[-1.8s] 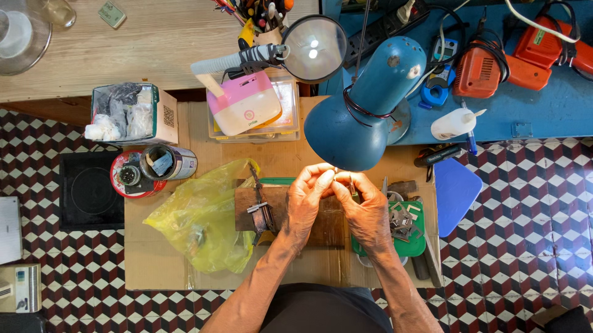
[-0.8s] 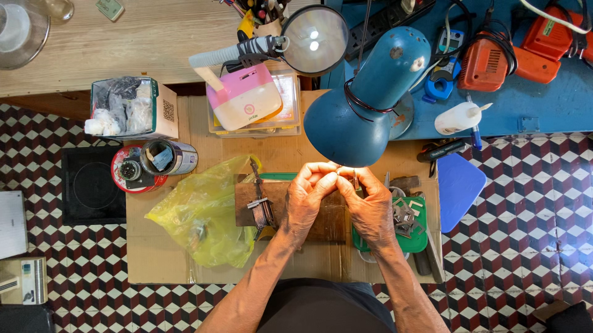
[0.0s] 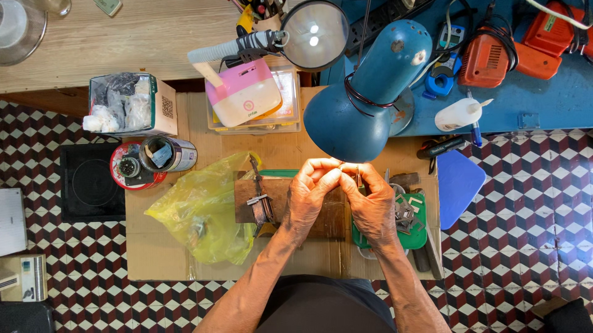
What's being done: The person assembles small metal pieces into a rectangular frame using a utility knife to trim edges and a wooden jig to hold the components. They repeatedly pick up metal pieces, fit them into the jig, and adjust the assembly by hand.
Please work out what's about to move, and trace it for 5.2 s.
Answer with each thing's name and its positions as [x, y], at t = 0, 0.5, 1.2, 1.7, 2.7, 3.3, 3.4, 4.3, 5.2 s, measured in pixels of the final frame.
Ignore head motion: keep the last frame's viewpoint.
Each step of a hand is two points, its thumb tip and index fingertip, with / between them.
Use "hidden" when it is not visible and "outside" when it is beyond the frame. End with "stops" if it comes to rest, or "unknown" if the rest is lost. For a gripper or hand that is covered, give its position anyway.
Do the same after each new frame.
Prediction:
green and black utility knife: [359, 185] [361, 190] [363, 212] [346, 238] [328, 212] stops
E-shaped metal lamination: [340, 166] [341, 167] [345, 181] [319, 207] [267, 255] [316, 224] [312, 213] [309, 202] [307, 206]
left hand: [334, 174]/[335, 165] [335, 177]/[336, 167] [337, 197]/[340, 178] [310, 219]/[308, 207] [261, 262]/[264, 250] [243, 228]/[242, 216] [242, 218]/[240, 205] [261, 211]/[254, 194] [290, 205]/[289, 192]
right hand: [341, 176]/[341, 169] [341, 181]/[343, 174] [351, 186]/[344, 183] [343, 211]/[330, 211] [302, 260]/[306, 239] [319, 231]/[320, 225] [318, 218]/[320, 213] [311, 198]/[328, 190] [319, 201]/[320, 195]

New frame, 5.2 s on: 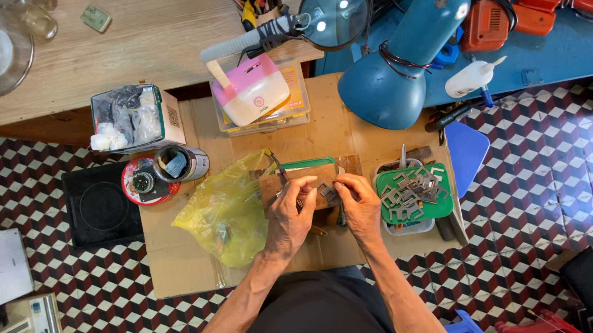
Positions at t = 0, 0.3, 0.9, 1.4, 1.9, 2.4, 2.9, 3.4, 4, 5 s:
E-shaped metal lamination: [327, 192] [338, 180] hidden hidden hidden hidden hidden hidden [356, 142] [356, 145]
thin wooden stick: hidden hidden hidden hidden [469, 219] [456, 189] [390, 168] [359, 156] [361, 145] [358, 140]
left hand: [314, 192]/[312, 180] [334, 186]/[331, 168] [342, 173]/[343, 163] [355, 188]/[353, 178] [355, 190]/[354, 181] [353, 191]/[352, 177] [332, 181]/[332, 173] [323, 188]/[323, 181] [357, 152]/[352, 131] [362, 150]/[358, 136]
right hand: [338, 186]/[338, 180] [346, 188]/[348, 180] [428, 218]/[428, 212] [442, 193]/[450, 180] [436, 190]/[444, 189] [454, 195]/[457, 191] [392, 178]/[396, 176] [363, 167]/[369, 165] [357, 155]/[364, 150] [356, 154]/[365, 148]

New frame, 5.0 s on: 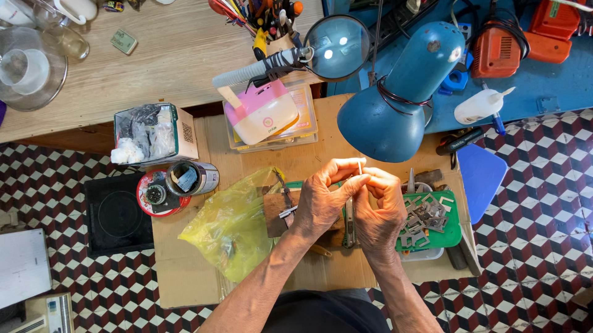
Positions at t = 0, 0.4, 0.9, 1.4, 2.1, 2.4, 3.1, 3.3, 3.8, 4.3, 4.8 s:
small transformer coil with lead wires: [291, 216] [291, 216] [291, 216] [291, 216] [294, 225] [296, 225] [298, 225] [299, 225] [291, 224] [294, 226] [298, 227]
E-shaped metal lamination: [358, 174] [360, 175] [360, 175] [359, 175] [317, 208] [310, 215] [306, 212] hidden hidden hidden hidden
left hand: [363, 181]/[360, 165] [365, 184]/[364, 165] [364, 183]/[363, 165] [365, 185]/[363, 165] [304, 247]/[278, 211] [307, 245]/[284, 209] [315, 235]/[288, 210] [311, 230]/[287, 209] [301, 230]/[278, 209] [305, 232]/[282, 211] [293, 227]/[286, 215]
right hand: [358, 182]/[367, 177] [358, 184]/[367, 177] [357, 183]/[367, 177] [357, 185]/[367, 180] [325, 214]/[323, 209] [320, 220]/[319, 212] [315, 215]/[312, 207] [314, 215]/[311, 208] [306, 220]/[304, 214] [310, 227]/[305, 214] [317, 230]/[309, 213]

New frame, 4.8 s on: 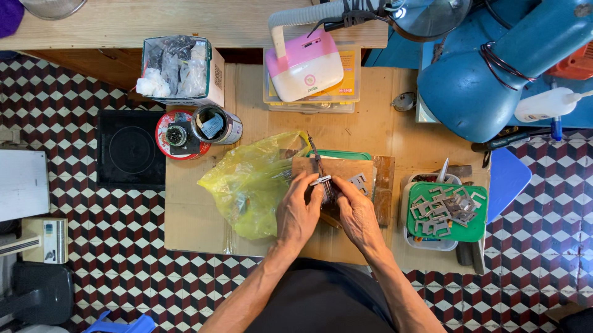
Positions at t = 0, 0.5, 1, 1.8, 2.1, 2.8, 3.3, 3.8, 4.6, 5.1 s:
E-shaped metal lamination: hidden hidden hidden hidden [355, 184] [361, 181] [358, 178] [369, 184] [347, 192] [339, 204]
left hand: [321, 187]/[314, 174] [322, 181]/[320, 174] [319, 183]/[318, 174] [319, 185]/[318, 178] [318, 183]/[318, 176] [320, 186]/[319, 175] [313, 189]/[306, 167] [326, 175]/[327, 163] [345, 202]/[346, 194] [334, 214]/[331, 202]
right hand: [342, 195]/[336, 178] [340, 191]/[336, 173] [335, 183]/[336, 170] [334, 188]/[334, 169] [381, 186]/[384, 179] [364, 186]/[373, 183] [364, 185]/[367, 178] [372, 187]/[371, 185] [361, 201]/[353, 193] [356, 205]/[355, 195]

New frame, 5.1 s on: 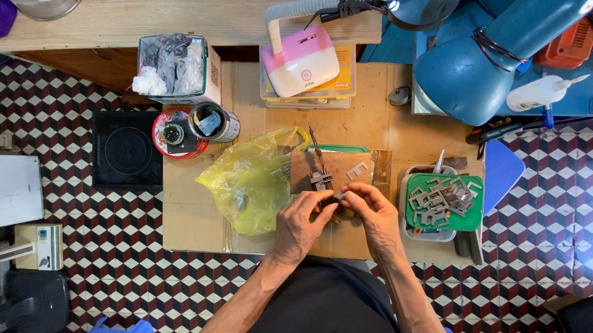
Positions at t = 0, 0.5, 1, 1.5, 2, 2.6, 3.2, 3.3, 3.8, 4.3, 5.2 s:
E-shaped metal lamination: [335, 197] [329, 177] [325, 174] hidden hidden hidden hidden hidden hidden hidden hidden
left hand: [331, 206]/[326, 194] [333, 207]/[306, 171] [336, 201]/[306, 164] [334, 197]/[306, 163] [333, 196]/[305, 162] [328, 187]/[306, 162] [329, 186]/[308, 164] [331, 186]/[310, 163] [338, 187]/[315, 160] [340, 185]/[315, 159] [318, 203]/[306, 173]
right hand: [352, 198]/[351, 188] [339, 179]/[340, 177] [337, 173]/[338, 172] [333, 170]/[336, 171] [332, 167]/[335, 173] [332, 166]/[336, 174] [333, 167]/[335, 172] [333, 167]/[336, 172] [336, 167]/[337, 171] [342, 175]/[334, 168] [321, 191]/[325, 164]

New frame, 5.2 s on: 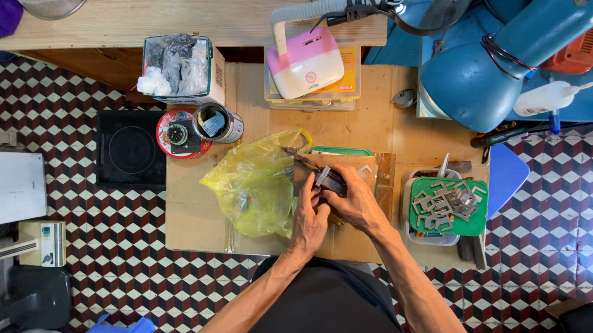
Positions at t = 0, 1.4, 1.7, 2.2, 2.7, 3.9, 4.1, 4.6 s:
left hand: [324, 205]/[312, 174] [326, 190]/[325, 164] stops
right hand: [328, 193]/[332, 166] [341, 193]/[341, 175] [334, 190]/[332, 176] [337, 190]/[332, 178] [342, 185]/[336, 160] [340, 187]/[342, 162] [340, 187]/[342, 164] [344, 185]/[343, 175]

